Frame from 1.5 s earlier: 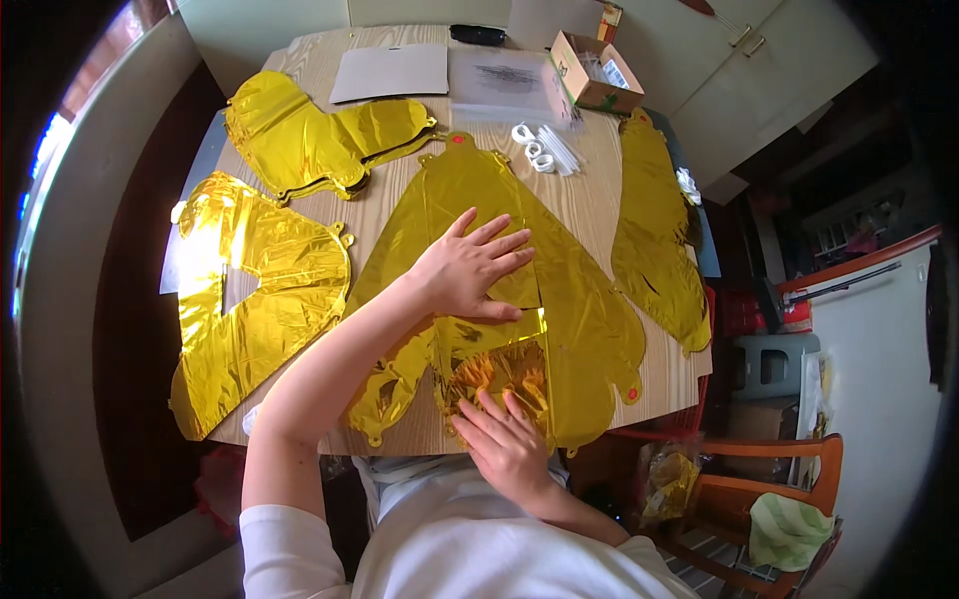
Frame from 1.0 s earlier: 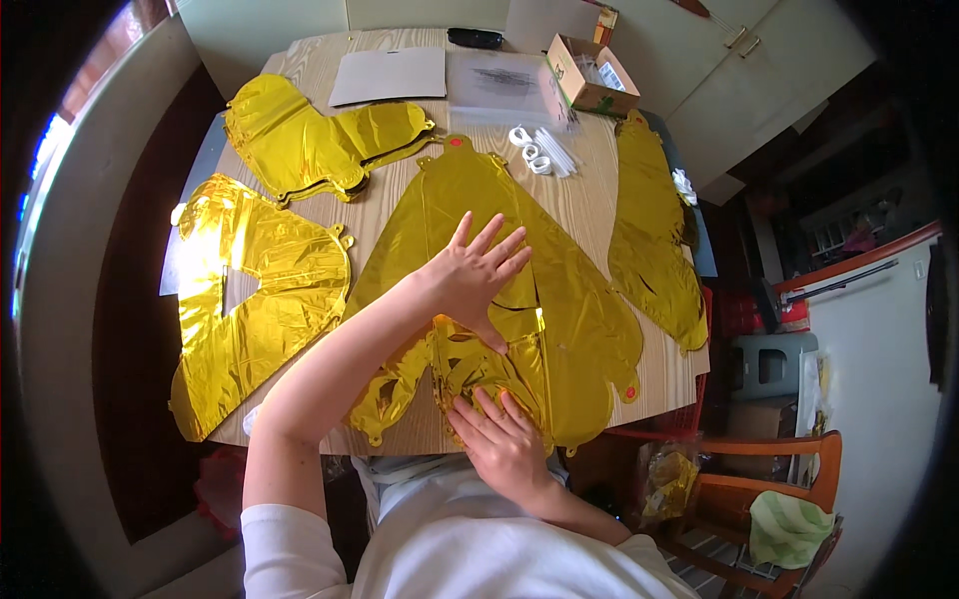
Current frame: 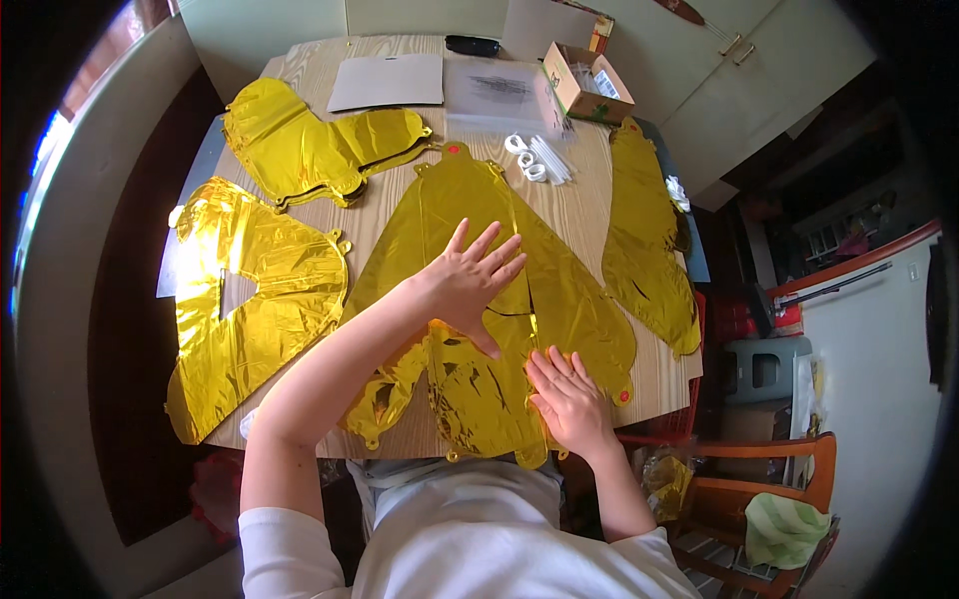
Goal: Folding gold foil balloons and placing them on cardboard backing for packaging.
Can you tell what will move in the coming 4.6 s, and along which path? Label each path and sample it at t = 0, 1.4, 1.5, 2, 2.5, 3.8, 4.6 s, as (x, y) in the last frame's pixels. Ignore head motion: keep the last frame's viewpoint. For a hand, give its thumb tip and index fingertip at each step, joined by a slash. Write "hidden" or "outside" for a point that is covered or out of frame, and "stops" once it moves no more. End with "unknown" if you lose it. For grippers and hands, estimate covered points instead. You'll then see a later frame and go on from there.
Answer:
right hand: (532, 398)/(529, 362) (537, 452)/(534, 347) (545, 457)/(555, 372) (571, 447)/(567, 448) (514, 455)/(519, 454) (529, 431)/(525, 393) (532, 411)/(527, 360)

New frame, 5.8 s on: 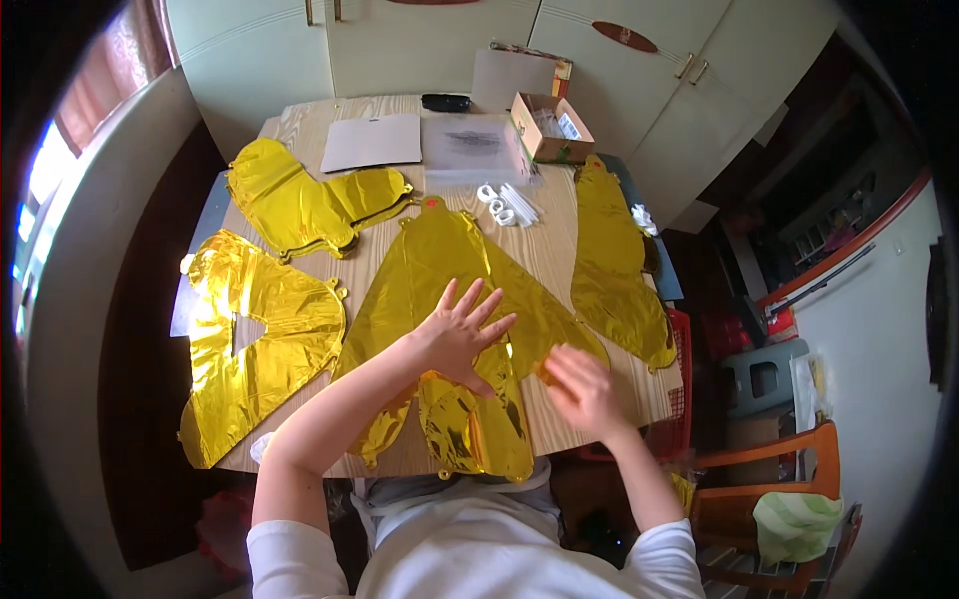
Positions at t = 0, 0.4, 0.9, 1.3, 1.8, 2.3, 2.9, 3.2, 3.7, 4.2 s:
right hand: (547, 390)/(549, 365) (579, 362)/(601, 331) (546, 373)/(555, 342) (457, 386)/(466, 365) (461, 388)/(466, 363) (536, 372)/(513, 363) (534, 376)/(517, 373) stops

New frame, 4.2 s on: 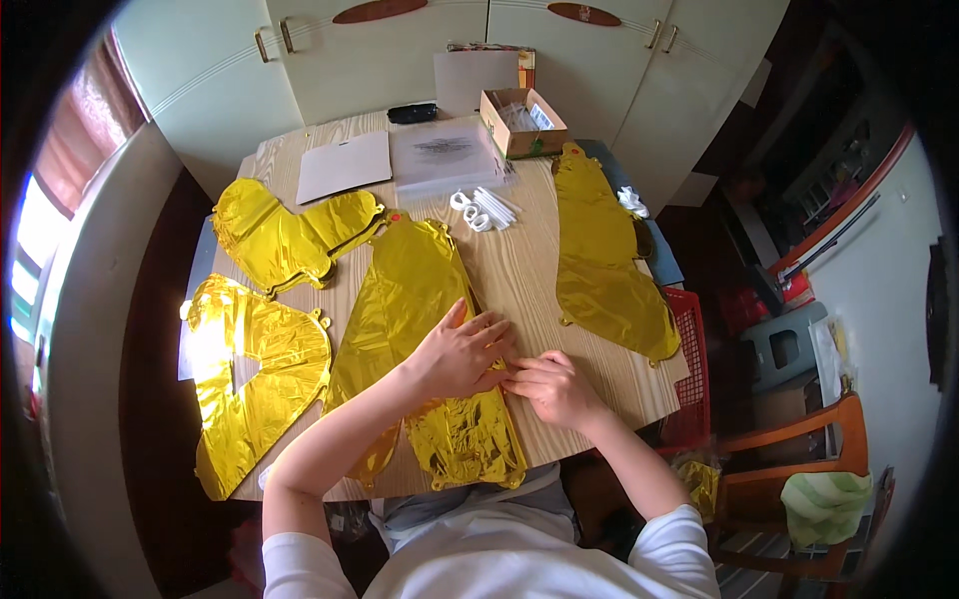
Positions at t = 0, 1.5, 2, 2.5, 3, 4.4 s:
left hand: (507, 376)/(510, 335) (480, 331)/(459, 246) (480, 335)/(460, 245) (480, 339)/(461, 246) (492, 325)/(461, 244) (417, 356)/(396, 299)
right hand: (524, 388)/(509, 384) (527, 385)/(512, 386) (515, 333)/(489, 330) (524, 365)/(510, 365) (531, 387)/(521, 385) (476, 324)/(478, 291)

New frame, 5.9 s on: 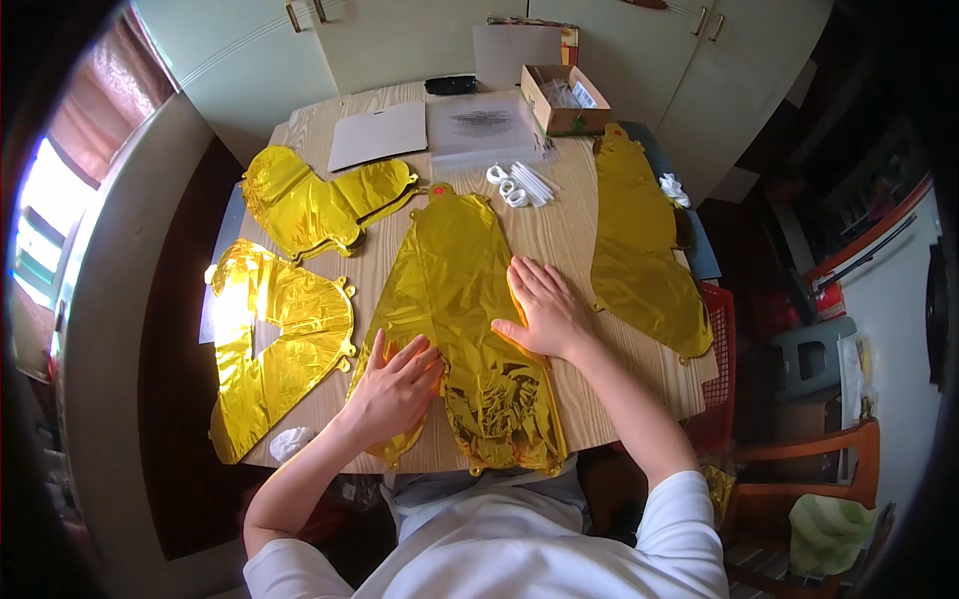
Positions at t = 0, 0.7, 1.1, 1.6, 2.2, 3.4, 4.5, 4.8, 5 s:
left hand: (428, 397)/(438, 366) (414, 437)/(404, 385) (412, 438)/(402, 386) (392, 428)/(378, 378) (372, 415)/(349, 403) (447, 350)/(438, 292) (454, 372)/(452, 292) (443, 392)/(452, 292) (439, 396)/(453, 293)
right hand: (495, 323)/(514, 265) (462, 424)/(441, 408) (464, 424)/(449, 404) (490, 360)/(472, 328) unknown

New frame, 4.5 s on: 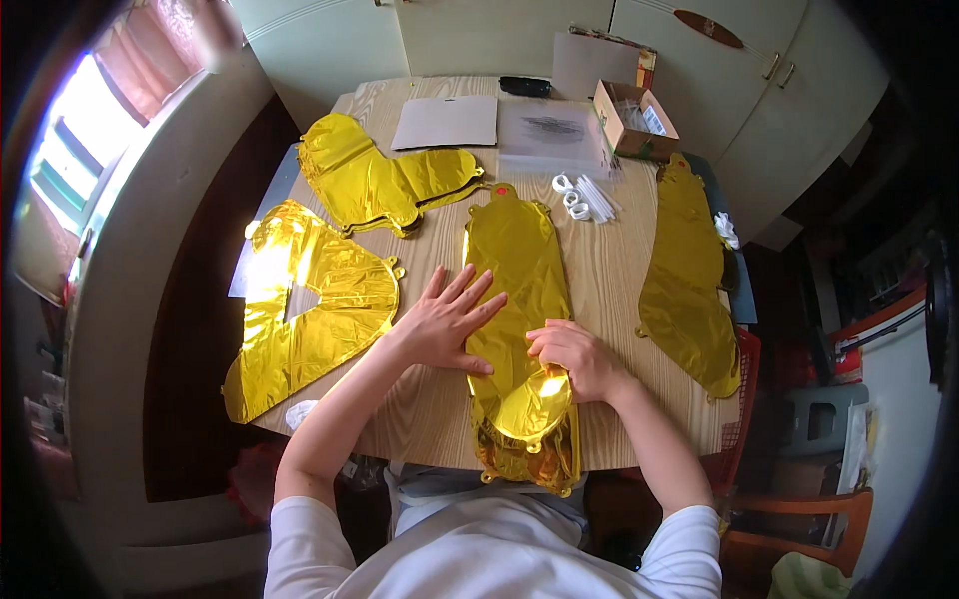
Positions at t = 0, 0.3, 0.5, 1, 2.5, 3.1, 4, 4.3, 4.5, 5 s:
left hand: (489, 372)/(501, 292) (474, 389)/(501, 292) (468, 393)/(502, 293) (480, 377)/(492, 284) (476, 324)/(474, 232) unknown
right hand: (544, 374)/(547, 362) (543, 378)/(547, 363) (540, 383)/(546, 365) (538, 381)/(545, 362) (498, 397)/(477, 369) (529, 357)/(511, 337) (554, 353)/(540, 325) (550, 367)/(537, 345) stops

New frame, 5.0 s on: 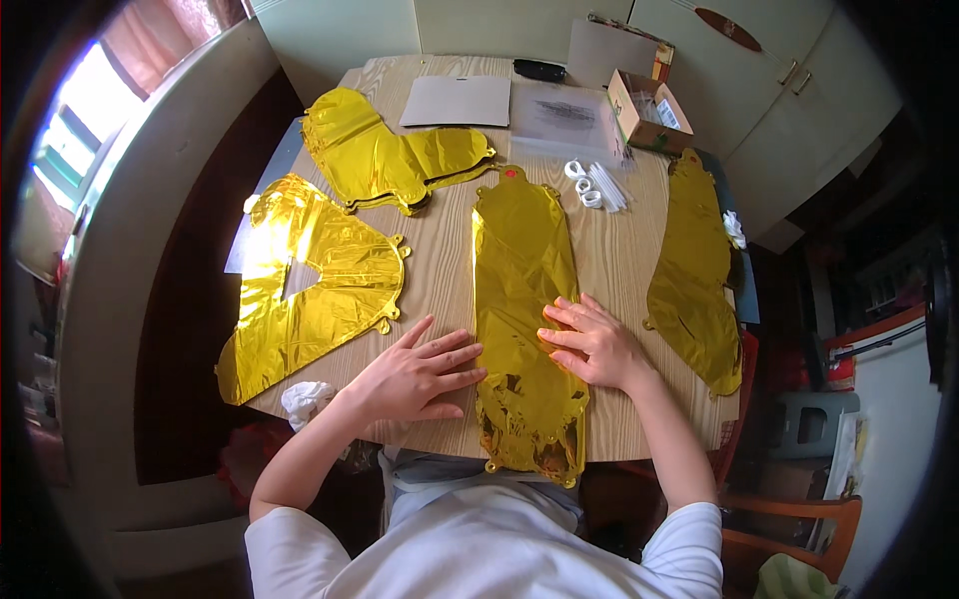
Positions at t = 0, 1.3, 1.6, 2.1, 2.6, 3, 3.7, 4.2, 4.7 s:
left hand: (462, 416)/(483, 369) (481, 381)/(487, 306) (481, 328)/(478, 262) (479, 261)/(478, 222) (481, 266)/(476, 228) (488, 288)/(483, 239) (495, 295)/(486, 250) stops
right hand: (556, 356)/(544, 334) (554, 361)/(543, 335) (554, 363)/(544, 337) (552, 363)/(543, 337) (553, 365)/(543, 341) (553, 364)/(544, 342) (483, 220)/(497, 219) (479, 220)/(490, 222) (474, 232)/(495, 215)

